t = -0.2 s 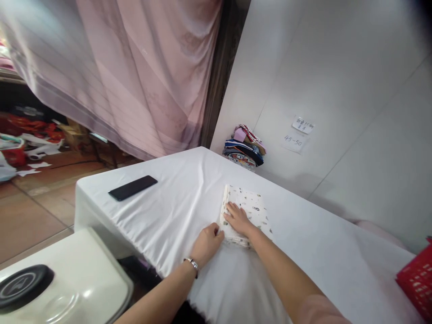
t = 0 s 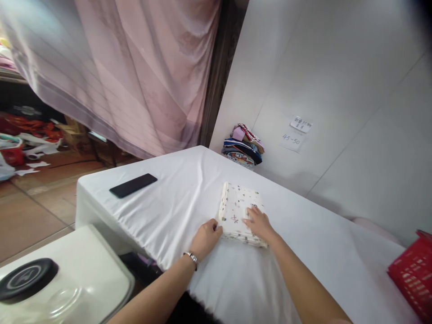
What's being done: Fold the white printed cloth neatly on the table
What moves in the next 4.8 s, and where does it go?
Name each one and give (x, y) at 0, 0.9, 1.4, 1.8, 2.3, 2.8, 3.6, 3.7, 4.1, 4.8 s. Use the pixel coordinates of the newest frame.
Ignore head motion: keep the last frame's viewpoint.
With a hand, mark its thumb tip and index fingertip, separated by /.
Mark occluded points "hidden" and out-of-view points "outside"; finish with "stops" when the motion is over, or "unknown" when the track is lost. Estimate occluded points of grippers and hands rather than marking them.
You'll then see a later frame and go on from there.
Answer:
left hand: (219, 228)/(217, 233) (223, 230)/(221, 231) (222, 229)/(220, 222) (235, 221)/(235, 212) (234, 222)/(232, 213) (230, 194)/(226, 195) (228, 193)/(224, 195) (228, 192)/(224, 194) (228, 189)/(224, 191) (228, 184)/(224, 186)
right hand: (245, 220)/(246, 209) (268, 230)/(264, 222) (235, 248)/(232, 230) (236, 250)/(233, 231) (251, 220)/(253, 212) stops

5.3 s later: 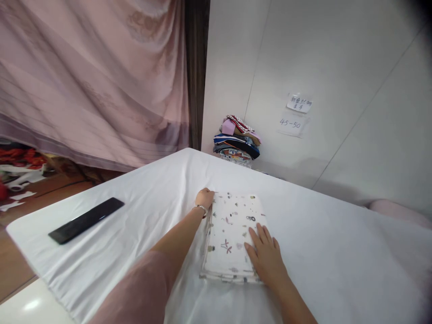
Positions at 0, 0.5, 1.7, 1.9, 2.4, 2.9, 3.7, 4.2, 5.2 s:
white printed cloth: (235, 235) (234, 234) (238, 232) (237, 233) (236, 235) (236, 235) (235, 232) (241, 231) (242, 246)
right hand: (249, 245)/(250, 230) (248, 244)/(250, 230) (246, 240)/(247, 226) (235, 222)/(240, 206) (232, 211)/(235, 201) (213, 205)/(215, 196) (231, 206)/(235, 197) (264, 231)/(273, 218) (276, 279)/(276, 256)

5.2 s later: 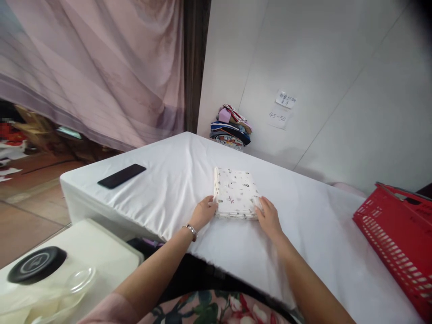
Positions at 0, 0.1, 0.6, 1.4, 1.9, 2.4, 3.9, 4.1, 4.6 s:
left hand: (216, 204)/(214, 197) (217, 205)/(214, 198) (218, 211)/(216, 211) (219, 213)/(216, 210) (219, 214)/(216, 211) (218, 214)/(216, 210) (217, 211)/(215, 209) (220, 210)/(217, 208) (216, 209)/(216, 204)
right hand: (257, 208)/(257, 198) (251, 213)/(250, 202) (232, 214)/(227, 211) (223, 212)/(219, 212) (226, 210)/(222, 211) (224, 211)/(219, 210) (228, 206)/(226, 204) (227, 207)/(225, 205) (224, 213)/(221, 206)

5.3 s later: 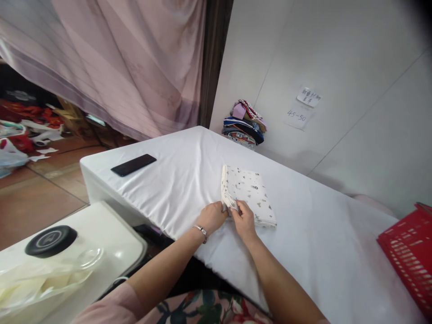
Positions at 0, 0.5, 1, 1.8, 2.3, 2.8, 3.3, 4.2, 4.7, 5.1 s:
white printed cloth: (247, 193) (247, 193) (246, 194) (248, 194) (246, 194) (245, 193) (243, 192) (246, 200) (249, 197) (256, 196)
left hand: (225, 211)/(222, 213) (227, 210)/(222, 210) (225, 210)/(224, 212) (226, 211)/(224, 213) (226, 208)/(221, 206) (224, 202)/(220, 202) (225, 204)/(219, 200) (237, 222)/(227, 209) (236, 210)/(229, 196) (225, 189)/(229, 179)
right hand: (234, 209)/(231, 205) (236, 208)/(231, 203) (233, 213)/(228, 204) (242, 205)/(235, 198) (238, 209)/(229, 200) (230, 213)/(223, 207) (257, 221)/(250, 203) (266, 238)/(259, 216) (259, 220)/(257, 206) (284, 208)/(285, 194)

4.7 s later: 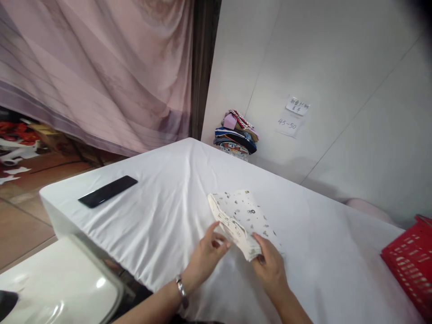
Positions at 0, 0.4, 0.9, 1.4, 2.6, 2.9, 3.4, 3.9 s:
white printed cloth: (244, 223) (251, 223) (246, 243) (237, 243) (236, 243) (237, 242) (238, 238) (238, 237)
left hand: (228, 243)/(221, 223) (216, 215)/(221, 202) (222, 199)/(219, 195) (223, 205)/(223, 204) (222, 201)/(221, 204) (227, 207)/(230, 201) (233, 223)/(233, 210) (232, 223)/(232, 210)
right hand: (256, 253)/(253, 234) (283, 240)/(283, 220) (282, 209)/(280, 201) (264, 212)/(260, 205) (261, 207)/(258, 207) (264, 205)/(262, 200) (276, 231)/(278, 235) (279, 228)/(280, 233)

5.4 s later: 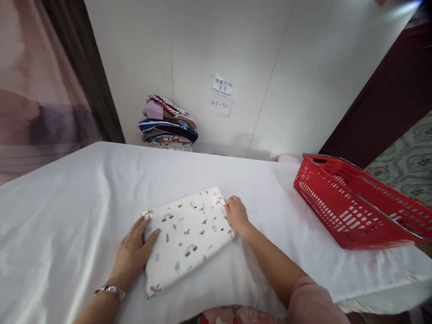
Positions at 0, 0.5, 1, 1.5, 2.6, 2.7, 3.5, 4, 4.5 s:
right hand: (226, 205)/(226, 208) (228, 204)/(228, 207) (227, 205)/(226, 206) (225, 202)/(226, 204) (221, 196)/(222, 199) (222, 199)/(223, 200) (238, 224)/(240, 226) (241, 222)/(242, 224) (241, 220)/(242, 223)

